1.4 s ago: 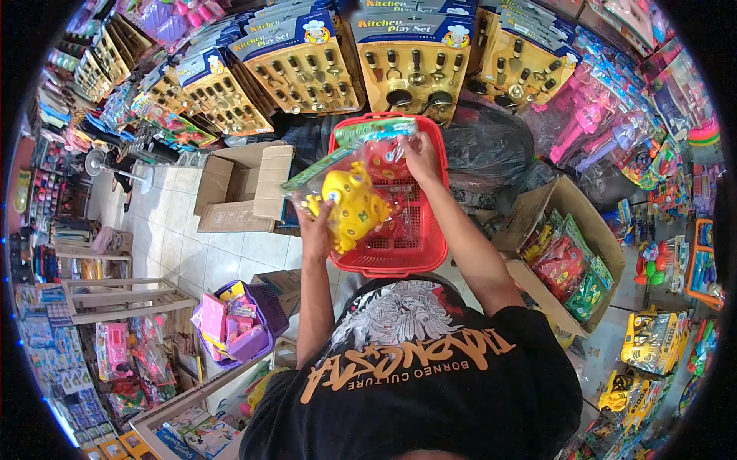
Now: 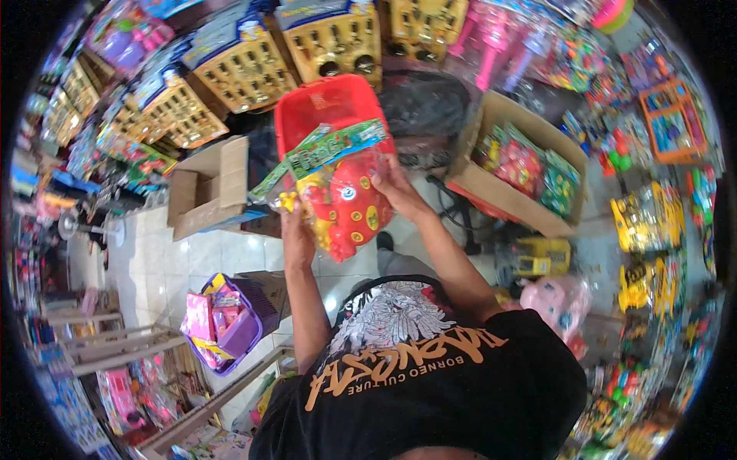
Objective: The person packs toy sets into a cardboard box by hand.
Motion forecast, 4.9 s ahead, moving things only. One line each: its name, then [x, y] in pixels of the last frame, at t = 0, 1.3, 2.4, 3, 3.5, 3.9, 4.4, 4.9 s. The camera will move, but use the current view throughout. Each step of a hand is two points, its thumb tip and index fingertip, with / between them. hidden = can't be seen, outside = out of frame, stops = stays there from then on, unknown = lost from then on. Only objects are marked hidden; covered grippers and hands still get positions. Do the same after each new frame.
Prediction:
yellow toy frog in plastic bag: [306, 195] [500, 178] [475, 132] [474, 143] [481, 144] [479, 148] stops
red toy frog in plastic bag: [351, 195] [554, 208] [514, 110] [502, 119] [503, 123] [499, 126] [493, 132] [491, 134]
left hand: [294, 203]/[295, 188] [512, 195]/[498, 185] [480, 150]/[470, 145] [478, 157]/[461, 156] [480, 159]/[471, 154] [478, 163]/[468, 159] stops
right hand: [372, 177]/[374, 160] [568, 203]/[558, 189] [521, 106]/[514, 95] [509, 118]/[502, 106] [503, 108]/[499, 114] [495, 106]/[496, 111] [492, 117]/[492, 118] [489, 116]/[491, 117]

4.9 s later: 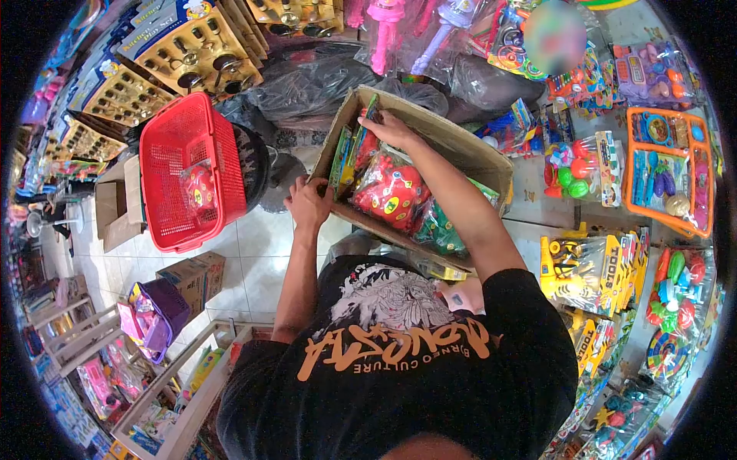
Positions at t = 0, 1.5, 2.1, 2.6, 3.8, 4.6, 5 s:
red toy frog in plastic bag: [199, 187] [199, 187] [199, 187] [199, 187] [217, 176] [165, 211] [204, 252]
left hand: [330, 190]/[324, 183] [306, 317]/[298, 307] [269, 320]/[269, 314] [239, 310]/[244, 308] [211, 186]/[209, 183] [156, 231]/[162, 212] [190, 276]/[195, 253]
right hand: [360, 121]/[379, 114] [374, 316]/[375, 309] [320, 303]/[322, 297] [256, 290]/[264, 286] [205, 181]/[227, 169] [178, 213]/[198, 193] [223, 268]/[248, 243]

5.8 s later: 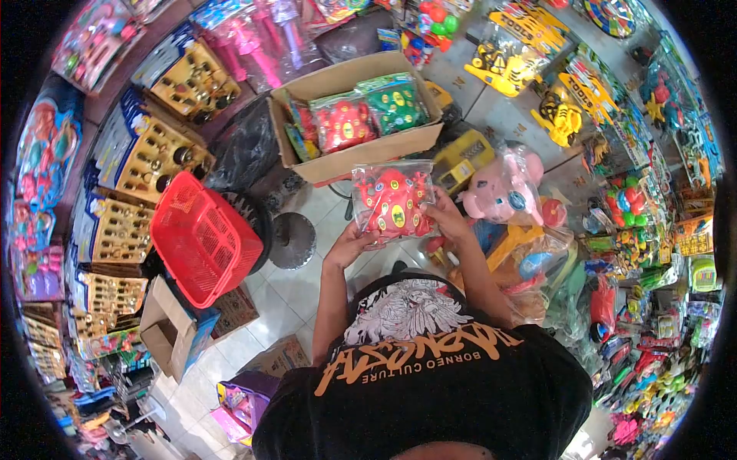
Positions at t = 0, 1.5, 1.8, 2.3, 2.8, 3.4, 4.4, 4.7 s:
red toy frog in plastic bag: [393, 202] [351, 106] [356, 112] [352, 104] [354, 106] [340, 45] [351, 90] [350, 93]
left hand: [377, 233]/[375, 212] [337, 96]/[323, 92] [342, 106]/[323, 103] [348, 106]/[317, 93] [352, 108]/[323, 92] [331, 57]/[312, 48] [331, 93]/[323, 91] [326, 98]/[321, 96]
right hand: [421, 206]/[422, 187] [360, 88]/[380, 72] [368, 96]/[386, 77] [358, 103]/[374, 72] [359, 105]/[373, 82] [353, 44]/[376, 21] [375, 79]/[380, 76] [375, 79]/[377, 76]

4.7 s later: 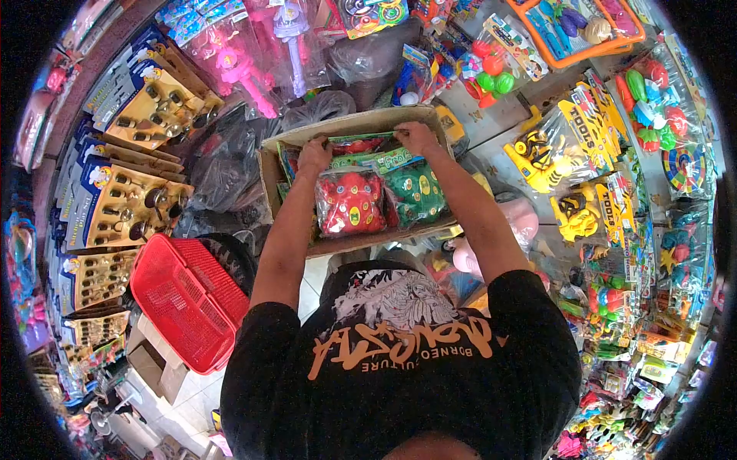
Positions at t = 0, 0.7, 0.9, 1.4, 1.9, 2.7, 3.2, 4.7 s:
large brown cardboard box: [359, 181] [359, 181] [359, 181] [366, 187] [381, 202] [370, 186] [364, 180] [361, 170]
left hand: [331, 146]/[324, 137] [325, 184]/[318, 170] [288, 243]/[270, 234] [301, 256]/[296, 249] [287, 283]/[288, 267] [324, 232]/[306, 221] [368, 212]/[353, 186] [267, 132]/[260, 119]
right hand: [396, 137]/[399, 129] [421, 175]/[421, 164] [464, 218]/[477, 205] [441, 226]/[450, 213] [480, 227]/[475, 220] [442, 199]/[455, 183] [399, 198]/[406, 168] [428, 97]/[431, 85]

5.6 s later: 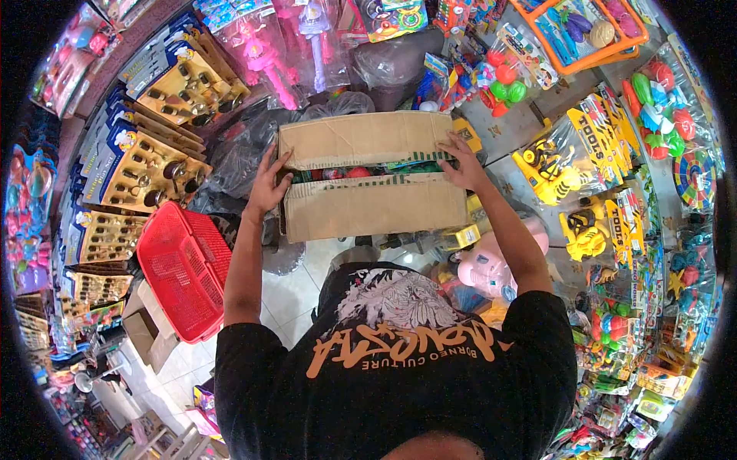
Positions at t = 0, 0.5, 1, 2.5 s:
left hand: [290, 176]/[290, 152] [283, 156]/[277, 138] [285, 137]/[283, 125] [283, 171]/[275, 154]
right hand: [442, 165]/[439, 144] [423, 153]/[430, 125] [403, 132]/[408, 109] [330, 164]/[323, 143]

